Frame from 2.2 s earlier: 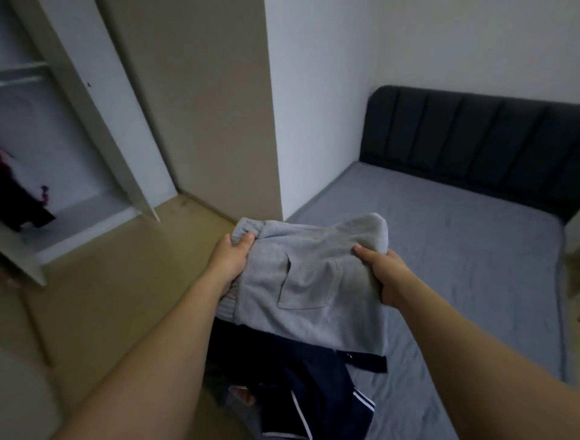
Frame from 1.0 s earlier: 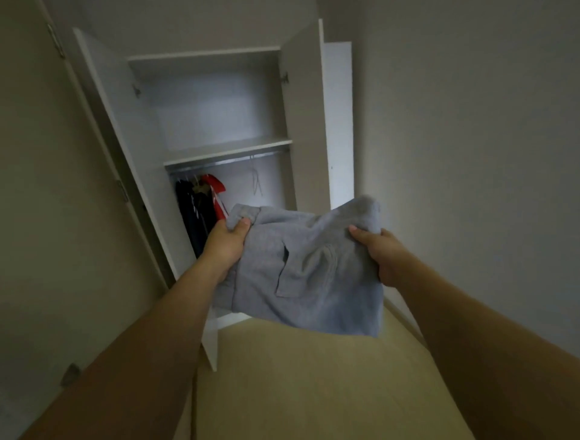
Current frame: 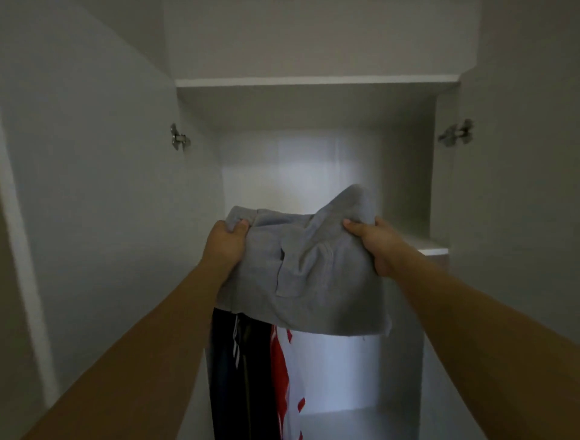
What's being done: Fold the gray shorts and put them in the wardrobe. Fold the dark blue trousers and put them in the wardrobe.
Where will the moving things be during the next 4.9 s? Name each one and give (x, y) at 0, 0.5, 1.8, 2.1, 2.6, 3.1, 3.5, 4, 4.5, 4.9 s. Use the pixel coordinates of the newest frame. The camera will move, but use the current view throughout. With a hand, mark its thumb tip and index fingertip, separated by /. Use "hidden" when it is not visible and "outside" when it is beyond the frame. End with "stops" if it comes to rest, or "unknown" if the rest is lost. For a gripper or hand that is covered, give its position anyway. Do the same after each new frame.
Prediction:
gray shorts: (306, 268) (272, 207) (264, 224) (253, 223) hidden hidden hidden hidden hidden hidden
left hand: (244, 218)/(232, 225) (232, 183)/(223, 190) (249, 220)/(244, 219) (299, 205)/(296, 197) (425, 217)/(431, 200) outside unknown
right hand: (341, 216)/(352, 219) (292, 181)/(301, 184) (276, 219)/(285, 216) (325, 211)/(334, 203) (453, 227)/(471, 211) outside unknown

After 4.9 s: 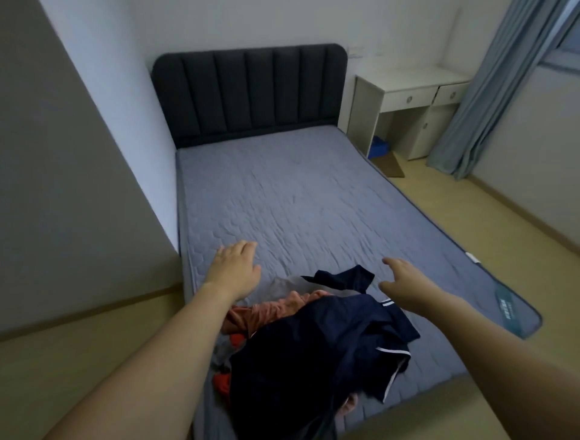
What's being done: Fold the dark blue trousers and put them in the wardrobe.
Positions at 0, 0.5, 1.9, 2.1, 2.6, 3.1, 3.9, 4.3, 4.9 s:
dark blue trousers with white side stripes: (313, 354) (335, 356) (365, 258) (385, 232) (391, 216) (417, 192) (436, 232) (466, 250) (444, 264)
left hand: (258, 262)/(252, 239) (333, 296)/(331, 291) (452, 164)/(455, 156) (444, 180)/(449, 177) (536, 91)/(548, 85) (579, 68)/outside (562, 182)/(556, 178) outside (535, 140)/(521, 138)
right hand: (378, 281)/(384, 257) (402, 284)/(395, 277) (454, 170)/(458, 166) (502, 129)/(510, 134) (538, 120)/(525, 123) outside/(569, 103) outside outside (573, 148)/(560, 157)

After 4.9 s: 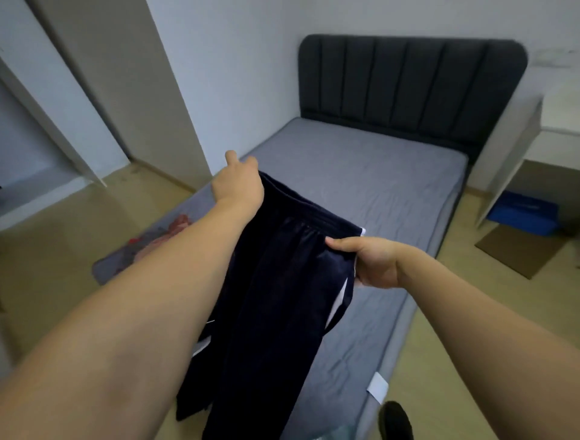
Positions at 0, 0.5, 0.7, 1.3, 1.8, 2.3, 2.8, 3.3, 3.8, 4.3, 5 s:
dark blue trousers with white side stripes: (272, 313) (350, 280) (357, 275) (351, 281) (345, 279) (339, 300) (325, 327) (314, 350) (302, 332) (307, 334) (320, 302)
left hand: (241, 179)/(246, 172) (338, 223)/(340, 224) (350, 221)/(349, 221) (326, 248)/(321, 252) (341, 282)/(333, 272) (335, 294)/(325, 286) (274, 390)/(266, 394) (260, 404)/(263, 394) (227, 363)/(218, 370) (208, 380)/(196, 376) (313, 307)/(312, 303)
right hand: (323, 244)/(315, 248) (381, 249)/(383, 254) (391, 243)/(393, 249) (361, 274)/(364, 263) (359, 275)/(361, 265) (359, 276)/(360, 265) (299, 369)/(289, 353) (296, 361)/(291, 348) (283, 332)/(285, 323) (303, 311)/(303, 297) (361, 263)/(368, 254)

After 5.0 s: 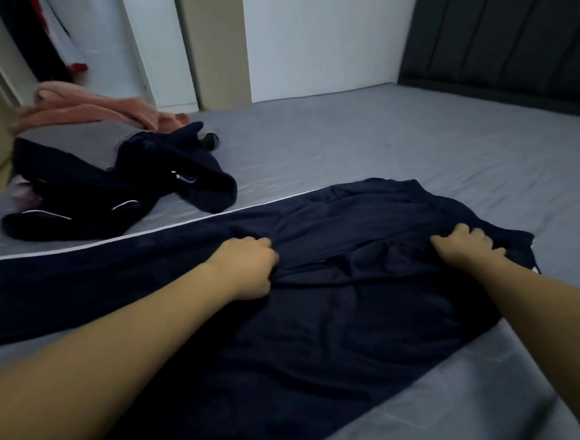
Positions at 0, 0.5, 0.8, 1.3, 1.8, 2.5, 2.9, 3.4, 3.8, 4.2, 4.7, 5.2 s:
dark blue trousers with white side stripes: (299, 281) (336, 275) (332, 288) (323, 247) (316, 241) (326, 240) (335, 247) (293, 248) (237, 269) (196, 280) (200, 262) (235, 258)
left hand: (268, 271)/(274, 266) (346, 254)/(329, 244) (420, 349)/(410, 326) (316, 212)/(300, 210) (313, 203)/(294, 210) (348, 191)/(328, 200) (349, 202)/(330, 209) (278, 233)/(259, 220) (124, 345)/(117, 342) (66, 349)/(45, 351) (33, 268)/(32, 269) (78, 260)/(67, 255)
right hand: (434, 238)/(459, 231) (489, 235)/(505, 237) (513, 247)/(512, 253) (439, 182)/(453, 192) (428, 177)/(434, 184) (411, 182)/(428, 187) (428, 183)/(440, 183) (363, 219)/(370, 202) (215, 271)/(191, 250) (212, 260)/(207, 264) (218, 227)/(222, 212) (246, 203)/(258, 204)

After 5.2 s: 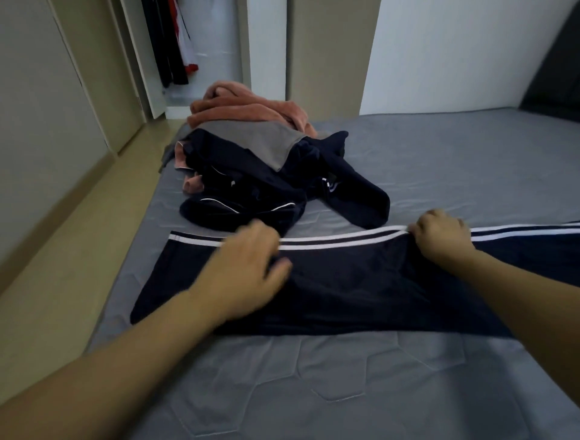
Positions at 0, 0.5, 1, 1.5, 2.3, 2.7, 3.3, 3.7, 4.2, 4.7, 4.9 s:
dark blue trousers with white side stripes: (385, 281) (392, 286) (416, 284) (448, 291) (473, 284) (499, 285) (520, 287) (494, 282) (481, 280) (482, 281) (463, 272)
left hand: (286, 262)/(275, 255) (255, 334)/(263, 317) (421, 253)/(407, 242) (430, 238)/(417, 246) outside outside outside (562, 297)/(535, 314) (520, 314)/(485, 319) (551, 320)/(532, 332) (499, 285)/(478, 307)
right hand: (412, 226)/(420, 229) (425, 283)/(433, 265) (549, 259)/(535, 256) (515, 228)/(517, 231) outside outside outside outside outside outside outside

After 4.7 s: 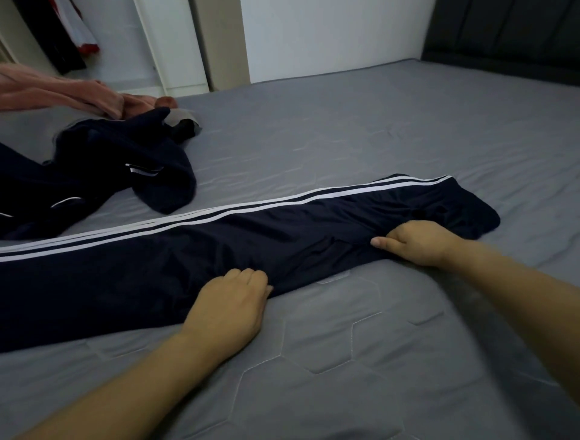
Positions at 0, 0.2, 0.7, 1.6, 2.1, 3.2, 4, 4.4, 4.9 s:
dark blue trousers with white side stripes: (231, 254) (235, 245) (222, 252) (161, 263) (100, 276) (371, 231) (343, 230) (332, 233) (210, 272)
left hand: (271, 285)/(254, 300) (266, 253)/(246, 278) (230, 271)/(212, 277) outside outside (442, 167)/(435, 186) (360, 190)/(345, 184) (263, 202)/(235, 216) (94, 257)/(90, 262)
right hand: (371, 238)/(399, 255) (364, 232)/(386, 244) (307, 232)/(331, 246) (120, 284)/(146, 254) outside (463, 204)/(464, 220) (475, 206)/(503, 210) (395, 208)/(407, 226) (223, 272)/(251, 267)

